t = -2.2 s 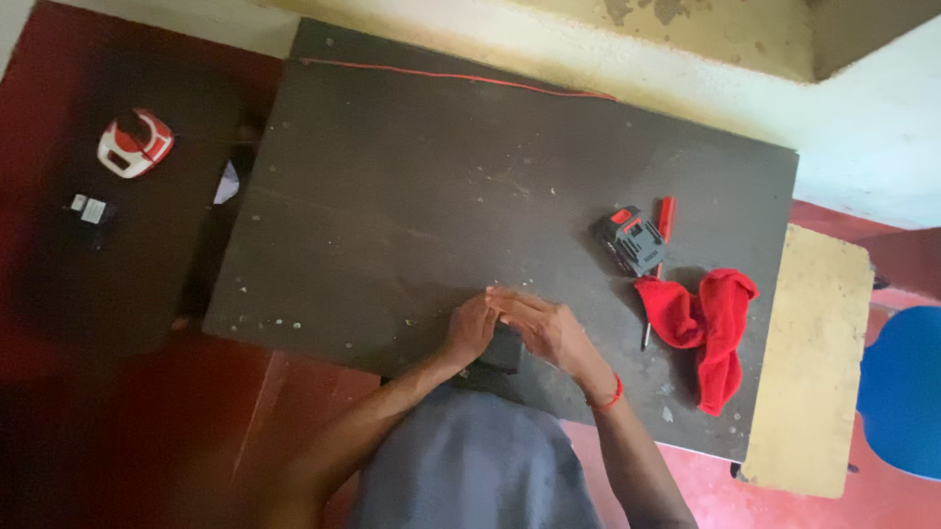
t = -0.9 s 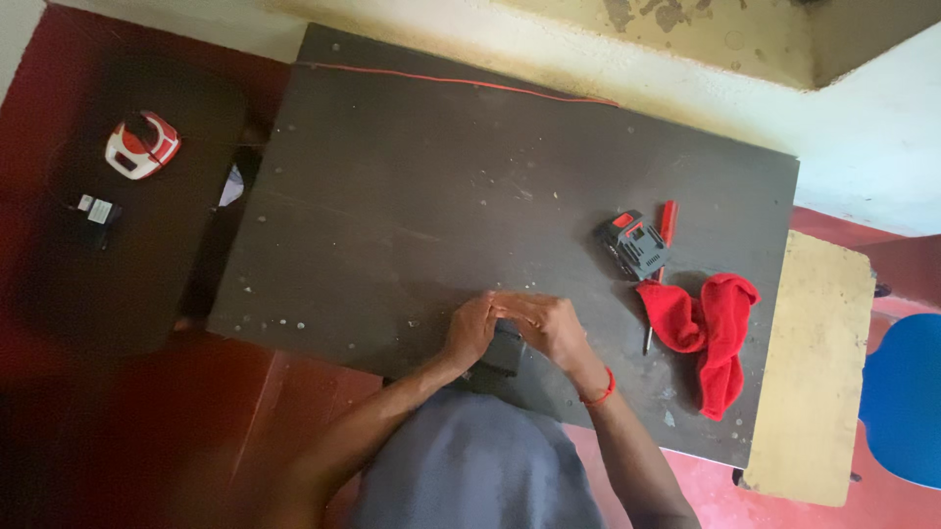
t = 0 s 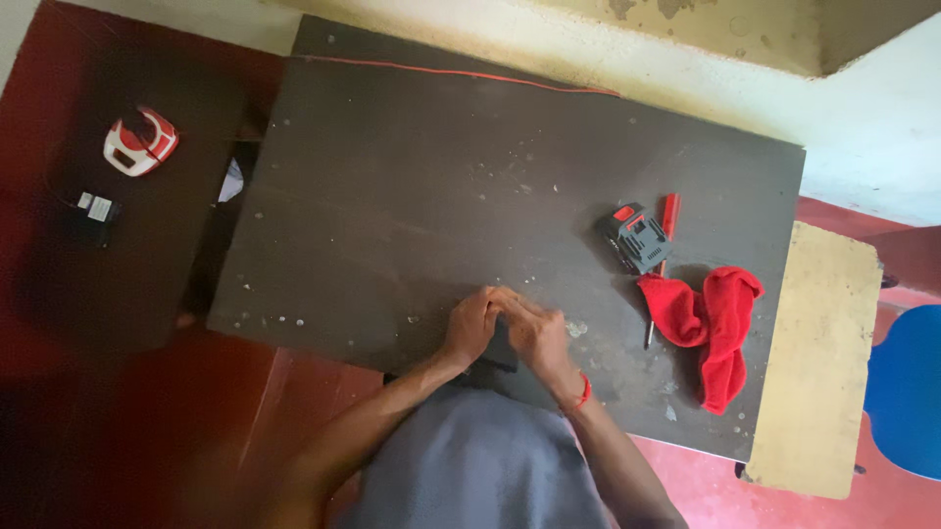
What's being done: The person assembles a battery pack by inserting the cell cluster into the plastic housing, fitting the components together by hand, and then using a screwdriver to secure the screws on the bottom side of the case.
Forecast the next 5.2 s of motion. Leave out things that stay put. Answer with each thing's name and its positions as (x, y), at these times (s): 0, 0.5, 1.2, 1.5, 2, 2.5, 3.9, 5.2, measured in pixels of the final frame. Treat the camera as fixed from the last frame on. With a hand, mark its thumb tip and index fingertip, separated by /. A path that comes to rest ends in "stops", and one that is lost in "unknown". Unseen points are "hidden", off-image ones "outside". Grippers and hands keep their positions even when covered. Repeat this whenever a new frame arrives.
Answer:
plain dark gray battery pack case: (500, 344) (504, 343) (502, 346) (510, 338) (513, 292) (515, 289) stops
yellow-handled screwdriver: hidden hidden hidden (522, 298) (554, 323) (527, 329) stops
left hand: (497, 304)/(493, 293) (496, 307)/(498, 299) (497, 307)/(500, 294) (510, 319)/(508, 295) (508, 276)/(497, 255) (490, 288)/(480, 265) (517, 341)/(519, 319) (515, 333)/(516, 316)
right hand: (510, 316)/(497, 299) (519, 327)/(494, 307) (522, 329)/(495, 300) (532, 305)/(532, 287) (565, 327)/(577, 308) (531, 342)/(537, 321) (514, 338)/(527, 325) (515, 339)/(524, 321)

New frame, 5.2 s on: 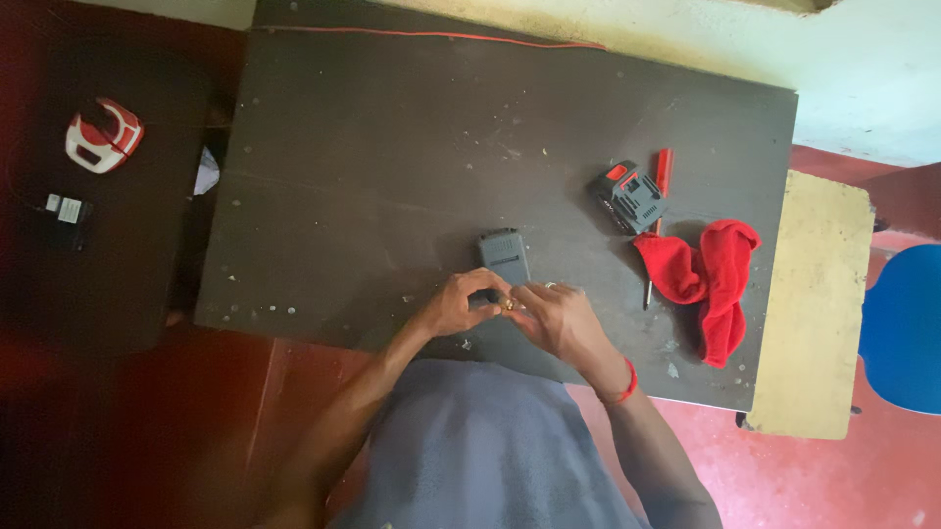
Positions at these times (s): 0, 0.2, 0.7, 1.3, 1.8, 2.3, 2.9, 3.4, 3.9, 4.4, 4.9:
yellow-handled screwdriver: (512, 304) (512, 301) (510, 301) (508, 301) (507, 301) (506, 299) (506, 302) (507, 297) (519, 282) (540, 273) (531, 295)
left hand: (506, 310)/(506, 293) (508, 311)/(508, 294) (507, 311)/(507, 291) (509, 310)/(509, 293) (483, 310)/(472, 277) (500, 306)/(486, 282) (508, 314)/(509, 288) (495, 301)/(495, 275) (505, 283)/(487, 240) (507, 273)/(487, 235) (506, 286)/(486, 241)
right hand: (506, 317)/(514, 299) (496, 309)/(513, 295) (502, 310)/(523, 300) (500, 309)/(519, 301) (510, 311)/(511, 299) (494, 303)/(530, 308) (502, 311)/(518, 299) (509, 305)/(513, 287) (526, 296)/(535, 281) (558, 285)/(562, 280) (535, 305)/(544, 294)

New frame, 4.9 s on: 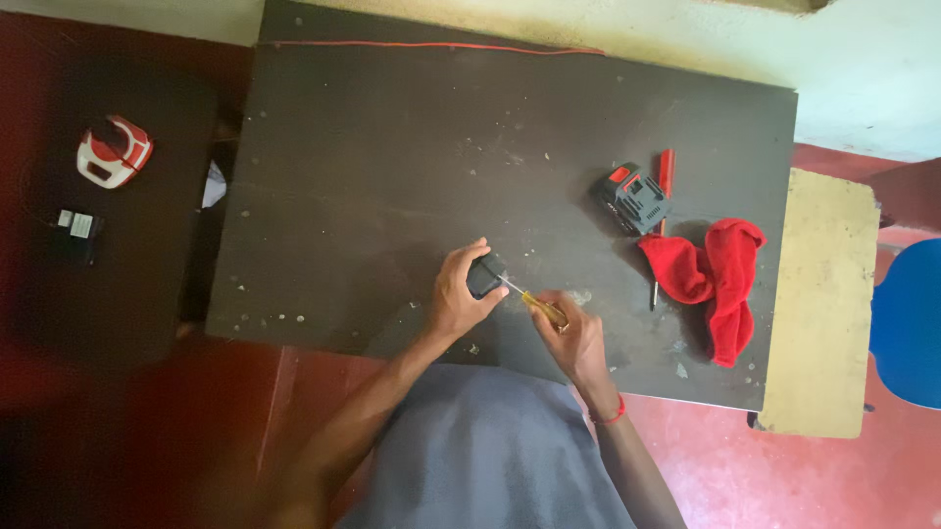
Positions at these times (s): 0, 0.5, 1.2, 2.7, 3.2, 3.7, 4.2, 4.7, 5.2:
left hand: (507, 291)/(486, 247) (503, 288)/(488, 248) (504, 289)/(498, 253) (509, 286)/(506, 280) (511, 287)/(512, 280) (512, 287)/(511, 282) (513, 293)/(516, 283) stops
right hand: (535, 310)/(544, 299) (522, 311)/(529, 301) (521, 305)/(515, 327) (523, 303)/(534, 301) (522, 303)/(531, 298) (523, 307)/(534, 300) (524, 304)/(531, 307) (525, 302)/(531, 306) (521, 294)/(523, 305)

